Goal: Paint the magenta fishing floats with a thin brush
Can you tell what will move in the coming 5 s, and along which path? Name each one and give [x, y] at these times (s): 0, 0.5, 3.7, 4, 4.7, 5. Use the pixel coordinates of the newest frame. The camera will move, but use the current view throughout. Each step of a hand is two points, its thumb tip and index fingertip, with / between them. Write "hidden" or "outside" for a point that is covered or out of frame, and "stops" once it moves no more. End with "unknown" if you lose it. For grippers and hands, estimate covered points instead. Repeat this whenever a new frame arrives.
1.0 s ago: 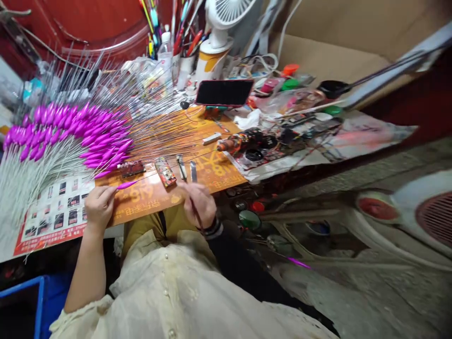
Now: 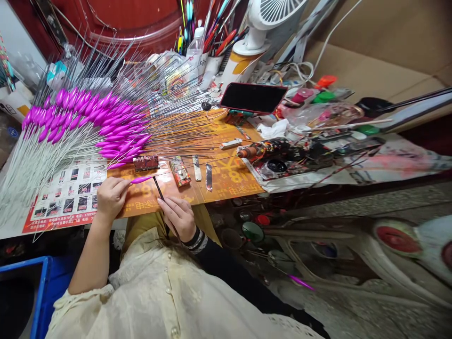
thin black paintbrush: [164, 202] [164, 201] [377, 183] [362, 185] [225, 164] [227, 166]
bunch of magenta fishing floats: [140, 180] [140, 179] hidden hidden [123, 175] [124, 174]
right hand: [168, 210]/[159, 199] [167, 209]/[159, 198] [365, 165]/[329, 164] [381, 176]/[344, 175] [217, 169]/[223, 147] [219, 168]/[228, 145]

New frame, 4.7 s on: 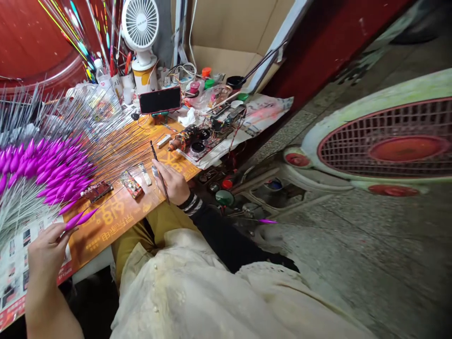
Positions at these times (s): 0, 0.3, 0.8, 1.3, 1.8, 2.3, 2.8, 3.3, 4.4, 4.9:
thin black paintbrush: [160, 171] [162, 171] [164, 169] [141, 221] [126, 228] [126, 227] [128, 226] [129, 230] [168, 189] [164, 171]
bunch of magenta fishing floats: [80, 219] [81, 217] [85, 215] [92, 215] [94, 216] [94, 216] [94, 216] [61, 212] [74, 221] [77, 216]
left hand: [72, 226]/[72, 228] [73, 226]/[73, 226] [74, 225]/[76, 223] [84, 225]/[86, 226] [84, 225]/[88, 226] [84, 226]/[87, 227] [86, 224]/[88, 226] [49, 225]/[57, 222] [64, 230]/[68, 233] [68, 227]/[69, 228]
right hand: [157, 177]/[150, 159] [158, 175]/[154, 156] [160, 172]/[160, 152] [147, 228]/[137, 220] [135, 234]/[119, 229] [132, 233]/[117, 229] [133, 233]/[119, 228] [139, 238]/[124, 234] [167, 191]/[157, 183] [160, 174]/[156, 156]

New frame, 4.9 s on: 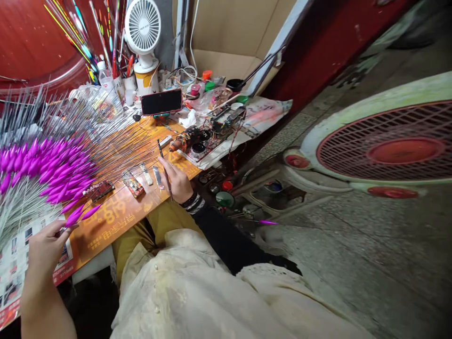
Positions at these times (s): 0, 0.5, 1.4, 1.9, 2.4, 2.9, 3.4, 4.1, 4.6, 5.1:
thin black paintbrush: [165, 170] [167, 168] [128, 225] [128, 225] [129, 223] [132, 227] [133, 226] [167, 189] [166, 170] [168, 168]
bunch of magenta fishing floats: [80, 215] [84, 213] [93, 215] [94, 215] [93, 215] [70, 210] [66, 207] [74, 220] [77, 216] [83, 213]
left hand: [71, 225]/[71, 226] [73, 224]/[74, 226] [84, 226]/[87, 227] [83, 226]/[87, 227] [85, 225]/[87, 226] [57, 224]/[67, 222] [60, 217]/[61, 216] [69, 227]/[66, 234] [71, 226]/[69, 229] [74, 224]/[74, 228]
right hand: [162, 174]/[158, 156] [163, 172]/[161, 152] [136, 230]/[122, 227] [135, 230]/[120, 228] [136, 229]/[122, 225] [139, 234]/[125, 229] [140, 234]/[127, 229] [167, 191]/[158, 182] [162, 173]/[158, 155] [165, 172]/[161, 155]

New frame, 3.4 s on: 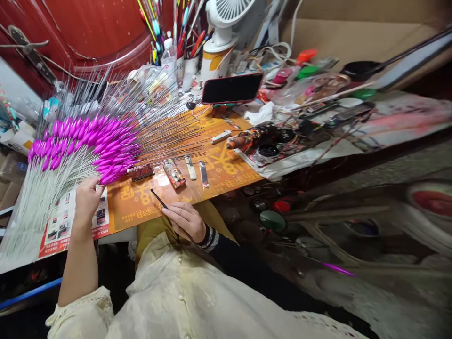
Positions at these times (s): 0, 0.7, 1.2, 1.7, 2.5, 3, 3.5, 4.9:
thin black paintbrush: [168, 210] [218, 183] [219, 163] [222, 161] [163, 209] [162, 208] [163, 208] [179, 234]
bunch of magenta fishing floats: [109, 176] [116, 189] [118, 186] [123, 185] [130, 189] [130, 189] [130, 189] hidden
left hand: [104, 183]/[104, 183] [112, 194]/[107, 199] [113, 193]/[110, 195] [115, 192]/[113, 196] [119, 197]/[121, 202] [121, 197]/[120, 202] [122, 197]/[123, 200] unknown
right hand: [173, 220]/[163, 211] [216, 186]/[210, 173] [213, 166]/[214, 144] [216, 165]/[218, 144] [170, 218]/[157, 209] [168, 216]/[157, 208] [167, 215]/[156, 207] [173, 228]/[165, 227]

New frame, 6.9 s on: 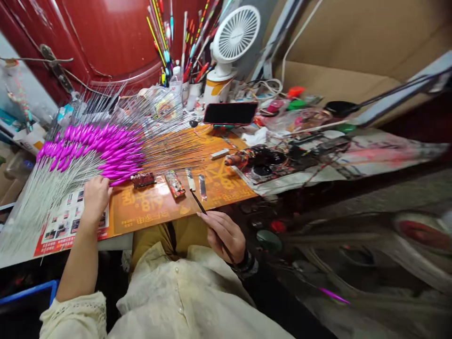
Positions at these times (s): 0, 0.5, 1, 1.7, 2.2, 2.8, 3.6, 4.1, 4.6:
thin black paintbrush: [210, 224] [219, 215] [222, 186] [218, 174] [216, 172] [216, 171] [164, 214] stops
magenta fishing float: hidden [133, 169] [134, 193] [135, 191] [137, 190] [136, 190] [140, 195] stops
left hand: [111, 186]/[111, 185] [126, 174]/[128, 168] [125, 197]/[127, 196] [126, 195]/[127, 193] [126, 196]/[128, 192] [125, 198]/[128, 193] [129, 201]/[133, 199] stops
right hand: [208, 227]/[200, 216] [215, 222]/[212, 208] [219, 191]/[215, 177] [213, 181]/[218, 160] [210, 179]/[215, 157] [210, 179]/[215, 156] [169, 223]/[159, 213] stops

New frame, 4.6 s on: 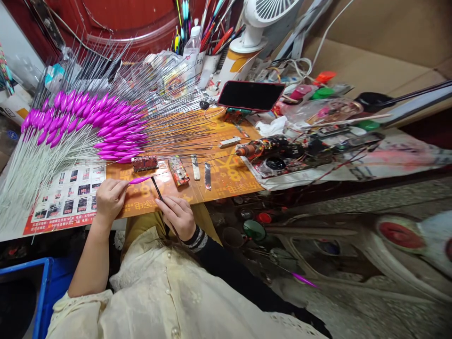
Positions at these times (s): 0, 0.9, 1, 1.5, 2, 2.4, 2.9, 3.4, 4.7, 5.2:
thin black paintbrush: [163, 202] [167, 209] [166, 209] [167, 208] [169, 206] [194, 210] [227, 212] [231, 171] [181, 200] [163, 201]
magenta fishing float: [138, 180] [121, 165] [106, 158] [105, 149] [104, 142] [119, 132] [163, 158] [129, 177] [138, 180] [139, 181]
magenta fishing float: hidden hidden hidden [85, 121] [102, 134] [117, 121] [152, 155] [116, 173] [127, 176] [127, 178]
left hand: [126, 186]/[130, 184] [109, 175]/[112, 173] [94, 162]/[98, 160] [82, 131]/[84, 130] [93, 144]/[97, 145] [112, 125]/[111, 126] [146, 158]/[138, 166] [114, 178]/[115, 181] [123, 184]/[123, 185] [123, 183]/[122, 188]
right hand: [166, 209]/[155, 200] [169, 215]/[161, 206] [169, 215]/[161, 207] [169, 214]/[161, 206] [173, 213]/[166, 203] [192, 222]/[187, 208] [225, 225]/[222, 214] [226, 172]/[225, 155] [184, 212]/[179, 200] [168, 210]/[158, 201]

